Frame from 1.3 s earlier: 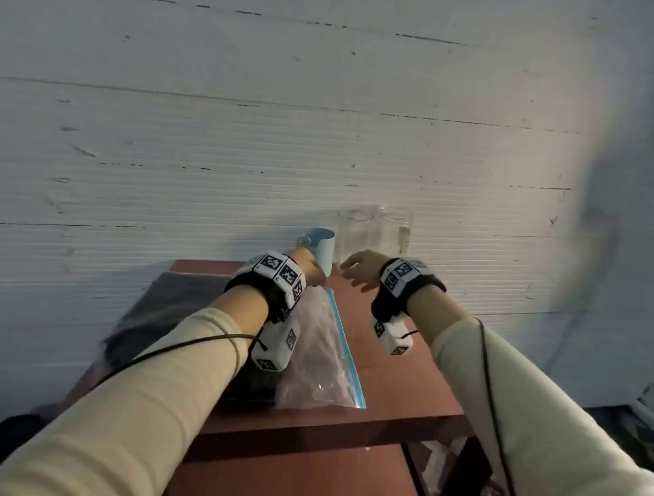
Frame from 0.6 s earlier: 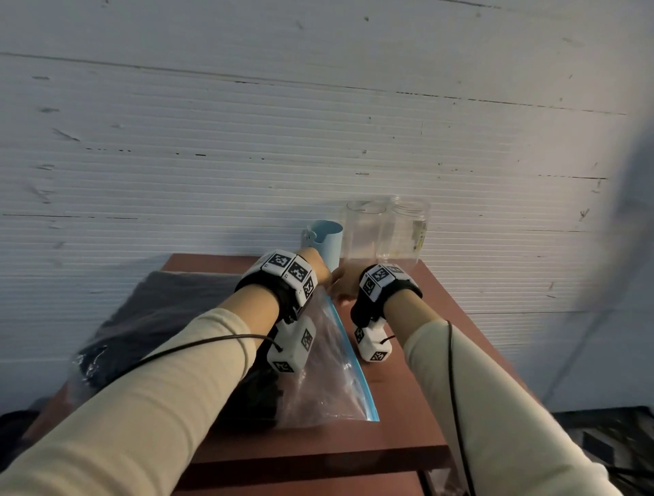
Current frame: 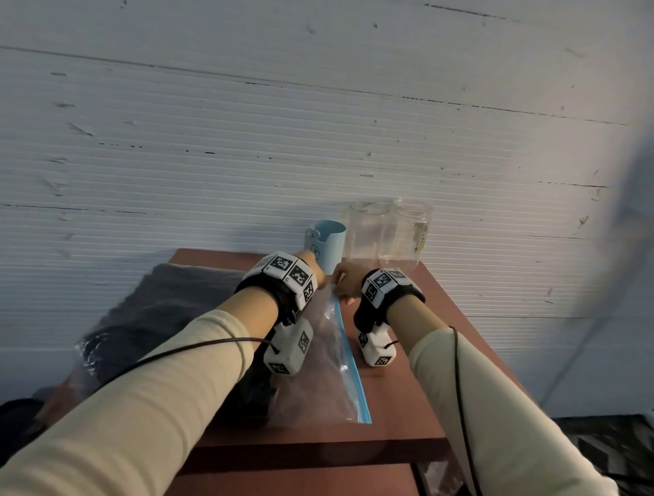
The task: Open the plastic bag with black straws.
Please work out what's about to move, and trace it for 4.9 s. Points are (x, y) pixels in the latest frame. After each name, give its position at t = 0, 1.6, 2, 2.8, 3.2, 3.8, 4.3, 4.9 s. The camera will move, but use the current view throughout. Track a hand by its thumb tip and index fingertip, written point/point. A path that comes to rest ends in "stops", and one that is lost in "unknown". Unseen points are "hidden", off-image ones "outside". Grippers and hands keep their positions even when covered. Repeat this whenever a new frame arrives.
clear zip bag of black straws: (237, 348) (236, 337) (233, 337) (224, 332) (220, 327) (237, 335) (209, 326) (251, 265)
left hand: (325, 288)/(315, 282) (323, 260)/(312, 255) (332, 294)/(339, 296) unknown
right hand: (338, 289)/(333, 288) (347, 311)/(354, 305) (351, 310)/(356, 305) (362, 368)/(363, 363) (358, 331)/(356, 332) (311, 306)/(303, 289) (303, 294)/(266, 273) (309, 222)/(300, 187)

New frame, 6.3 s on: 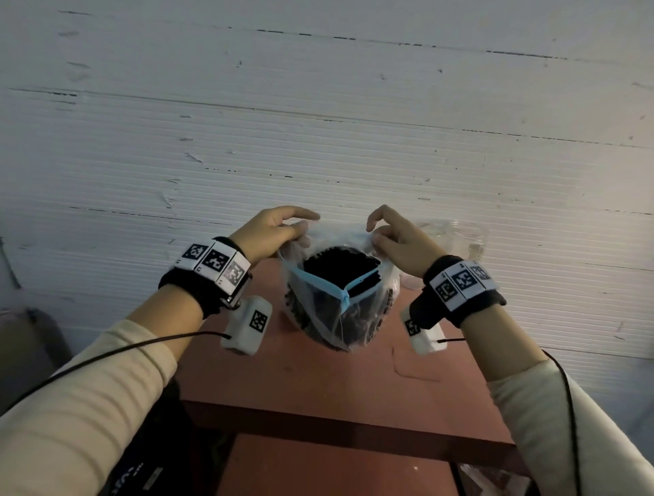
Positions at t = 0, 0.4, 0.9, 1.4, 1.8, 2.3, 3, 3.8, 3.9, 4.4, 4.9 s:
clear zip bag of black straws: (340, 289) (344, 297) (332, 264) (323, 259) (328, 259) (328, 267) (330, 269) (330, 277) (330, 279) (313, 293) (317, 294)
left hand: (307, 221)/(319, 217) (300, 237)/(323, 240) (295, 240)/(298, 224) (313, 236)/(292, 221) (302, 240)/(299, 210) (298, 270)/(287, 245) (324, 285)/(292, 264) (294, 290)/(290, 264) (282, 291)/(289, 271) (283, 241)/(296, 235) (306, 246)/(303, 249)
right hand: (377, 237)/(369, 233) (372, 241)/(361, 247) (359, 304)/(353, 241) (363, 252)/(360, 237) (357, 249)/(366, 235) (346, 283)/(350, 266) (364, 217)/(376, 221) (378, 243)/(363, 224) (376, 247)/(360, 239) (359, 271)/(343, 238) (352, 241)/(354, 245)

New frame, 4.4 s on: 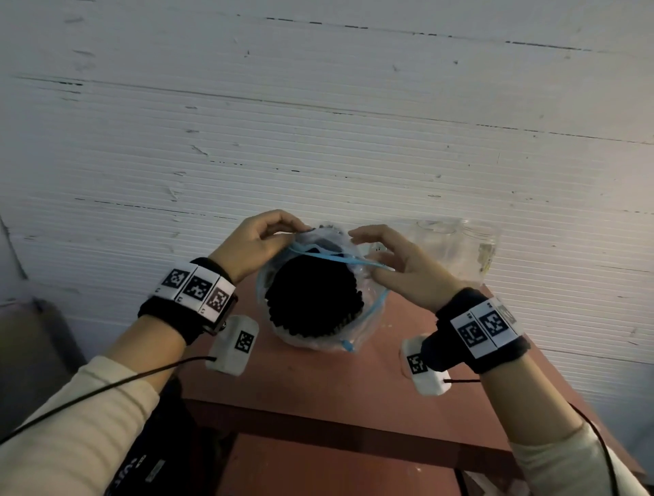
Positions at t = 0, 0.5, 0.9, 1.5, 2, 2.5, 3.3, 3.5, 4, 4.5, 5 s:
clear zip bag of black straws: (320, 291) (324, 293) (338, 299) (339, 299) (342, 296) (349, 291) (344, 290) (343, 296) (344, 294) (343, 295) (334, 298)
left hand: (289, 237)/(303, 231) (313, 243)/(310, 245) (311, 245)/(311, 245) (306, 241)/(319, 242) (310, 253)/(322, 248) (305, 241)/(325, 231) (303, 241)/(319, 243) (307, 252)/(318, 246) (304, 248)/(330, 228) (295, 258)/(327, 236) (295, 256)/(307, 248)
right hand: (368, 270)/(351, 236) (361, 238)/(363, 243) (365, 252)/(353, 237) (365, 244)/(365, 235) (383, 260)/(387, 263) (369, 242)/(391, 253) (395, 228)/(396, 246) (385, 251)/(387, 249) (381, 234)/(379, 233) (363, 235)/(366, 249) (362, 246)/(359, 237)

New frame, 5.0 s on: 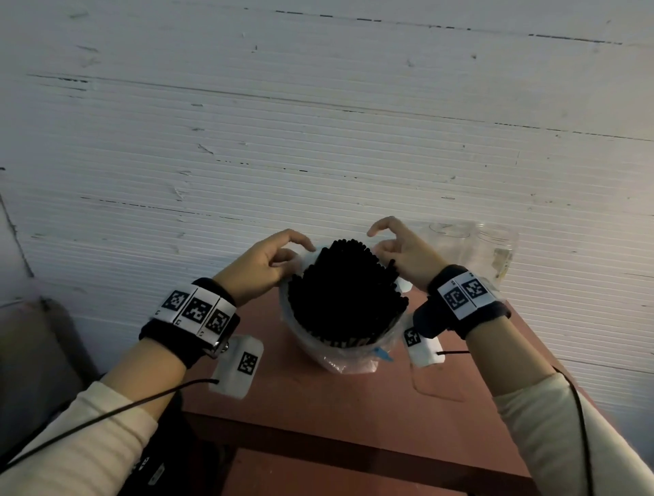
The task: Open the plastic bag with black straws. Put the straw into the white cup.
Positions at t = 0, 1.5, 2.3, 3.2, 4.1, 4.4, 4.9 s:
clear zip bag of black straws: (343, 306) (348, 287) (348, 291) (321, 301) (324, 304) (321, 306) (314, 315)
pale blue-white cup: (412, 266) (412, 266) hidden (403, 263) (397, 261) (430, 282) (452, 317)
left hand: (302, 262)/(316, 253) (316, 277)/(303, 234) (318, 263)/(315, 229) (342, 263)/(345, 247) (343, 268)/(347, 253) (340, 274)/(344, 256) (338, 270)/(342, 256)
right hand: (373, 251)/(370, 241) (383, 263)/(416, 213) (341, 244)/(334, 205) (404, 254)/(420, 252) (395, 253)/(418, 246) (426, 270)/(447, 257) (444, 299)/(477, 285)

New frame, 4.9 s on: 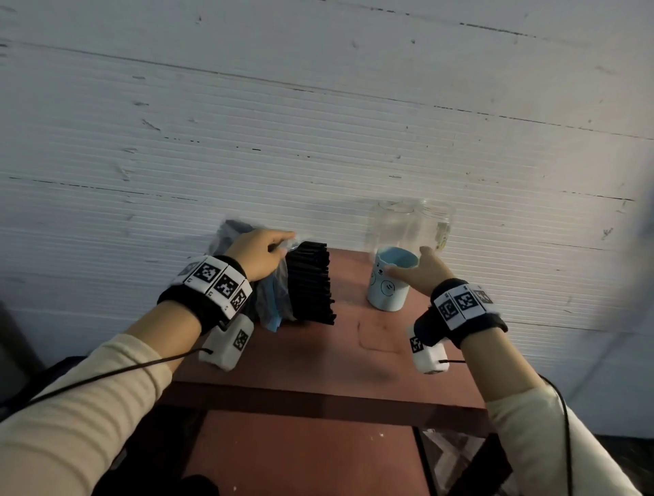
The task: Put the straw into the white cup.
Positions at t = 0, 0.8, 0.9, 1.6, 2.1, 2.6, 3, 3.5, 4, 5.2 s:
pale blue-white cup: (390, 279) (397, 273) (397, 273) (397, 273) (397, 273) (397, 273) (397, 273) (397, 273) (397, 273) (409, 284)
bundle of black straws: hidden hidden hidden (323, 257) (344, 259) (432, 239) (426, 266) (410, 282) (405, 275) (415, 245)
left hand: (289, 242)/(294, 230) (292, 246)/(299, 235) (291, 246)/(299, 234) (293, 243)/(298, 231) (351, 257)/(349, 225) (445, 248)/(430, 248) (456, 273)/(441, 268) (435, 289)/(424, 298) (436, 281)/(420, 301) (420, 286)/(395, 257)
right hand: (386, 266)/(416, 253) (327, 253)/(325, 251) (314, 249)/(316, 246) (343, 251)/(337, 249) (378, 254)/(371, 249) (469, 193)/(469, 171) (429, 208)/(430, 184) (410, 240)/(403, 223) (408, 245)/(437, 191) (396, 237)/(414, 245)

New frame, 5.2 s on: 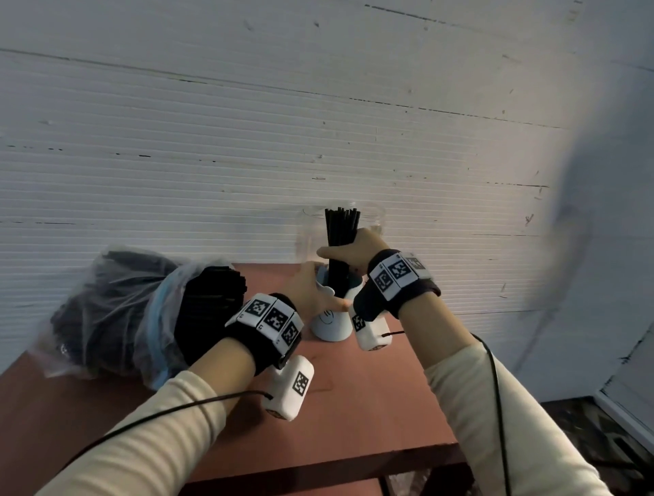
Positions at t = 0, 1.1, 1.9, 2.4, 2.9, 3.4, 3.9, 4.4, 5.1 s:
clear zip bag of black straws: (146, 317) (146, 317) (149, 332) (154, 329) (143, 316) stops
pale blue-white cup: (333, 307) (327, 321) (327, 321) (327, 321) (327, 321) (327, 321) (327, 321) (327, 321) (337, 312)
bundle of black straws: hidden hidden (222, 296) (223, 295) (240, 293) (315, 258) (307, 305) (314, 289) (382, 219)
left hand: (350, 304)/(323, 271) (183, 261)/(194, 246) (188, 288)/(199, 263) (188, 288)/(198, 262) (250, 295)/(246, 251) (350, 255)/(322, 275) (346, 300)/(334, 323) (342, 300)/(337, 315) (370, 296)/(303, 245)
right hand: (319, 250)/(339, 256) (200, 298)/(194, 280) (229, 301)/(224, 288) (227, 298)/(220, 283) (279, 291)/(268, 277) (362, 193)/(363, 154) (301, 257)/(291, 238) (295, 281)/(338, 202) (369, 197)/(375, 207)

